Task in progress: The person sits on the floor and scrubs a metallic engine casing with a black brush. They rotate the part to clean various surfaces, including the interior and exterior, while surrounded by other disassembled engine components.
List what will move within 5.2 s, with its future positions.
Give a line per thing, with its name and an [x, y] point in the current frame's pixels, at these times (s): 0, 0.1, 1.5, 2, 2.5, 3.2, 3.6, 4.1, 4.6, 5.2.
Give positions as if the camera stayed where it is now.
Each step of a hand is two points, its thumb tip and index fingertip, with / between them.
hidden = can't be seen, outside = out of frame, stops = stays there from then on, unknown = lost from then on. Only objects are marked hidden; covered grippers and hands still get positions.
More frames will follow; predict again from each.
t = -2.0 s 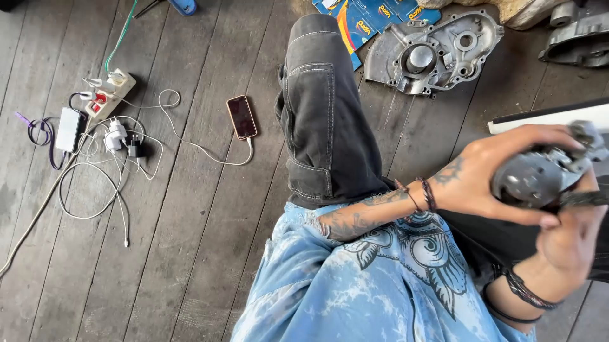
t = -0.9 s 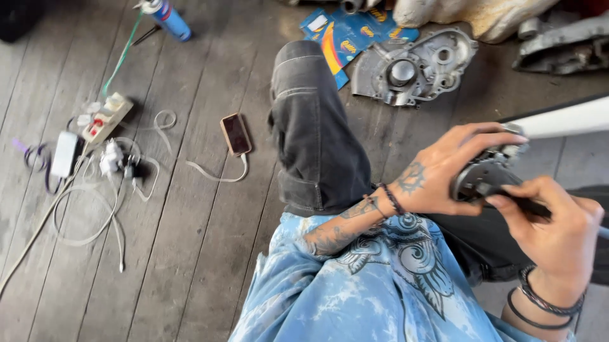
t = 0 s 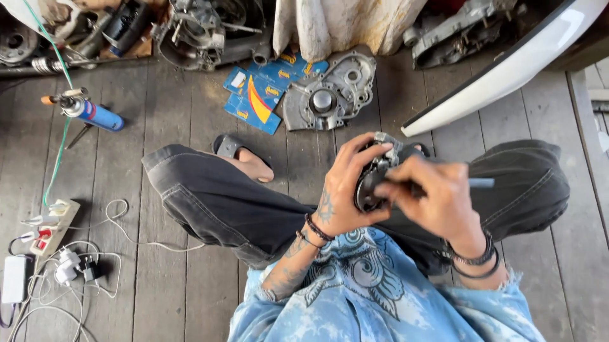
small grey metal engine casing with round pulley disc: [379, 176] [377, 177] [368, 190] [367, 190] [370, 181] [370, 179] [362, 172] [368, 180] [363, 180] [358, 185]
black brush: [423, 187] [418, 193] [428, 174] [428, 173] [436, 170] [442, 173] [440, 147] [435, 174] [432, 168] [393, 188]
left hand: [387, 204]/[387, 146] [386, 206]/[387, 150] [383, 197]/[385, 166] [371, 199]/[383, 170] [369, 188]/[396, 171] [375, 190]/[378, 143] [376, 190]/[366, 129] [382, 208]/[354, 132] [383, 221]/[367, 151] [376, 194]/[375, 184]
right hand: [380, 187]/[393, 181] [378, 196]/[394, 190] [406, 164]/[414, 166] [396, 178]/[416, 168] [391, 171]/[405, 179] [404, 166]/[415, 173] [390, 155]/[400, 146] [404, 167]/[410, 164] [414, 163]/[409, 159] [388, 172]/[382, 173]

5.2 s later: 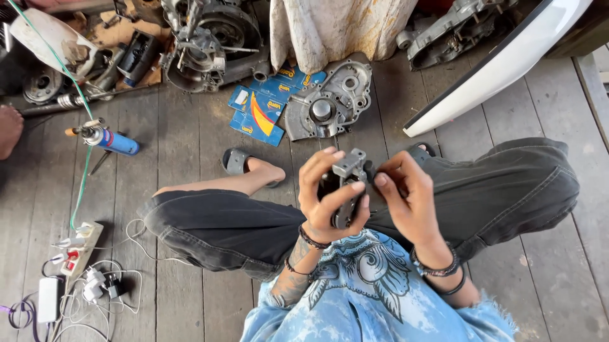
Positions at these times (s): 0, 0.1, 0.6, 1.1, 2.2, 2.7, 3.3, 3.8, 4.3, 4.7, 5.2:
small grey metal engine casing with round pulley disc: [348, 187] [345, 189] [332, 193] [342, 192] [326, 183] [327, 178] [329, 173] [331, 173] [330, 167] [330, 173] [326, 174]
black brush: [388, 188] [379, 195] [369, 196] [378, 177] [388, 180] [379, 200] [363, 206] [387, 180] [376, 195] [390, 179] [396, 171]
left hand: [367, 195]/[363, 185] [361, 195]/[364, 188] [347, 198]/[355, 186] [357, 200]/[363, 183] [335, 214]/[319, 144] [321, 212]/[327, 142] [317, 192]/[331, 143] [328, 187]/[338, 151] [325, 186]/[331, 145] [317, 182]/[333, 152] [318, 181]/[330, 155]
right hand: [382, 173]/[377, 175] [376, 176]/[372, 185] [364, 183]/[365, 192] [379, 168]/[378, 177] [377, 177]/[387, 187] [362, 199]/[372, 203] [348, 209]/[357, 208] [381, 176]/[376, 177] [351, 197]/[366, 188] [365, 182]/[383, 179] [373, 174]/[386, 169]

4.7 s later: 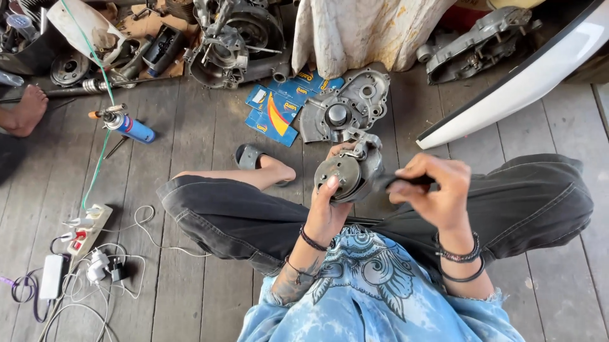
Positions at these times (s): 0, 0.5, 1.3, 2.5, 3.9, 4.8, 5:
small grey metal engine casing with round pulley disc: [349, 170] [346, 170] [349, 183] [362, 202] [358, 226] [366, 228] [361, 223]
black brush: [409, 181] [415, 174] [421, 176] [397, 172] [420, 226] [430, 217] [427, 218]
left hand: [337, 177]/[354, 150] [338, 176]/[350, 153] [336, 196]/[357, 165] [375, 225]/[378, 203] [339, 250]/[356, 246] [349, 254]/[369, 253] [353, 250]/[366, 246]
right hand: [384, 182]/[401, 181] [392, 174]/[404, 172] [402, 173]/[409, 174] [400, 162]/[403, 185] [409, 231]/[419, 223] [419, 220]/[418, 215] [410, 217]/[415, 218]

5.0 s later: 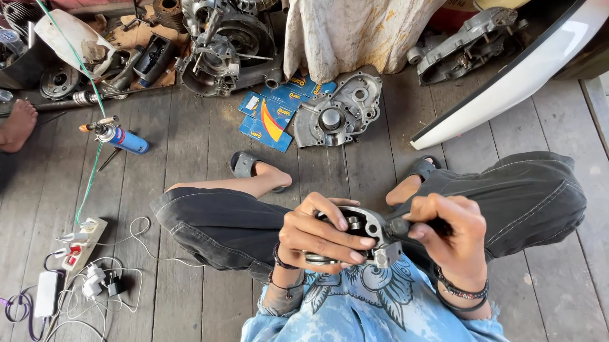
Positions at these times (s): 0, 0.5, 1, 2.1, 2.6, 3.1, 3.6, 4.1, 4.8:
small grey metal engine casing with round pulley disc: [358, 237] [339, 182] [338, 181] [347, 171] [353, 169] [353, 171] [350, 175] [339, 177] [343, 181]
black brush: [423, 227] [403, 190] [384, 224] [390, 206] [418, 181] [424, 187] [404, 199] [375, 217] [388, 215]
left hand: [351, 264]/[363, 260] [305, 192]/[328, 159] [322, 209]/[327, 159] [308, 179]/[337, 145] [313, 162]/[357, 151] [317, 170]/[351, 159] [327, 183]/[341, 143] [313, 199]/[322, 143] [307, 196]/[336, 145]
right hand: [407, 227]/[412, 226] [398, 188]/[400, 193] [364, 220]/[380, 222] [372, 206]/[385, 206] [382, 191]/[393, 187] [389, 191]/[398, 190] [369, 214]/[380, 208] [358, 219]/[366, 214] [374, 214]/[386, 218]

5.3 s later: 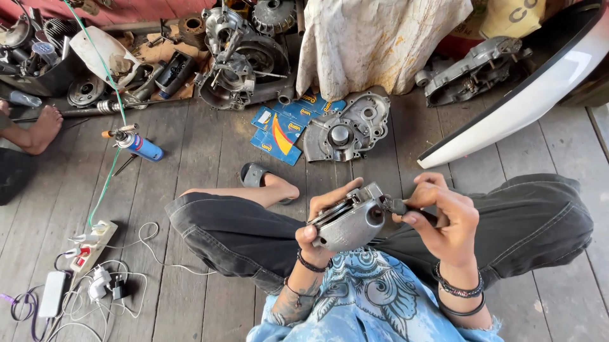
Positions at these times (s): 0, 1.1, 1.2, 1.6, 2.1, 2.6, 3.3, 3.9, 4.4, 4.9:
small grey metal engine casing with round pulley disc: [347, 219] [346, 198] [348, 199] [356, 196] [380, 107] [366, 65] [345, 86] [345, 121] [379, 182] [367, 207]
black brush: [417, 212] [426, 182] [417, 197] [441, 160] [435, 92] [408, 70] [382, 76] [404, 101] [411, 198] [405, 268]
left hand: [314, 231]/[353, 179] [347, 233]/[333, 166] [347, 238]/[338, 167] [354, 239]/[352, 163] [375, 114]/[385, 76] [360, 53]/[371, 41] [329, 79]/[348, 86] [321, 110]/[344, 115] [358, 169]/[371, 143] [350, 207]/[356, 168]
right hand: [401, 215]/[405, 213] [398, 196]/[403, 191] [388, 219]/[391, 208] [397, 187]/[400, 176] [404, 121]/[405, 108] [392, 81]/[394, 71] [375, 76]/[368, 75] [398, 105]/[395, 93] [414, 202]/[410, 182] [395, 257]/[392, 234]

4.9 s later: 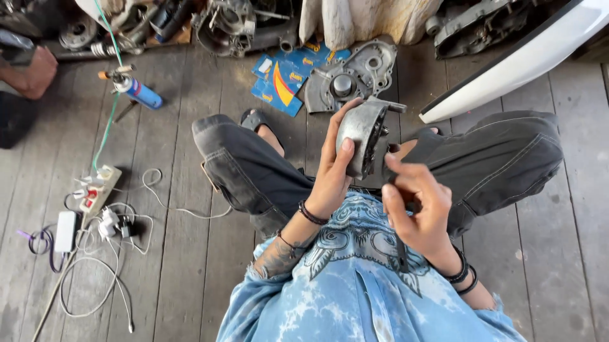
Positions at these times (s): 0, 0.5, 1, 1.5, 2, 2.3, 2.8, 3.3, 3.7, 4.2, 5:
small grey metal engine casing with round pulley disc: [364, 137] [370, 149] [357, 150] [353, 143] [347, 139] [364, 143] [338, 141] [363, 144] [367, 150] [357, 148] [356, 149]
black brush: [396, 195] [401, 195] [406, 198] [389, 189] [382, 196] [404, 180] [390, 208] [403, 187] [402, 176] [394, 172] [390, 168]
left hand: [346, 135]/[355, 99] [349, 160]/[358, 113] [337, 168]/[347, 113] [336, 150]/[340, 110] [335, 150]/[337, 100] [358, 163]/[345, 110] [331, 156]/[315, 107] [370, 166]/[350, 110] [373, 176]/[349, 117] [359, 174]/[339, 117] [363, 176]/[334, 119]
right hand: [387, 185]/[386, 163] [400, 178]/[403, 156] [389, 200]/[390, 178] [384, 175]/[380, 155] [375, 192]/[370, 175] [394, 169]/[392, 144] [382, 193]/[371, 177] [395, 178]/[388, 162] [396, 162]/[394, 141] [389, 172]/[385, 152] [387, 170]/[382, 149]

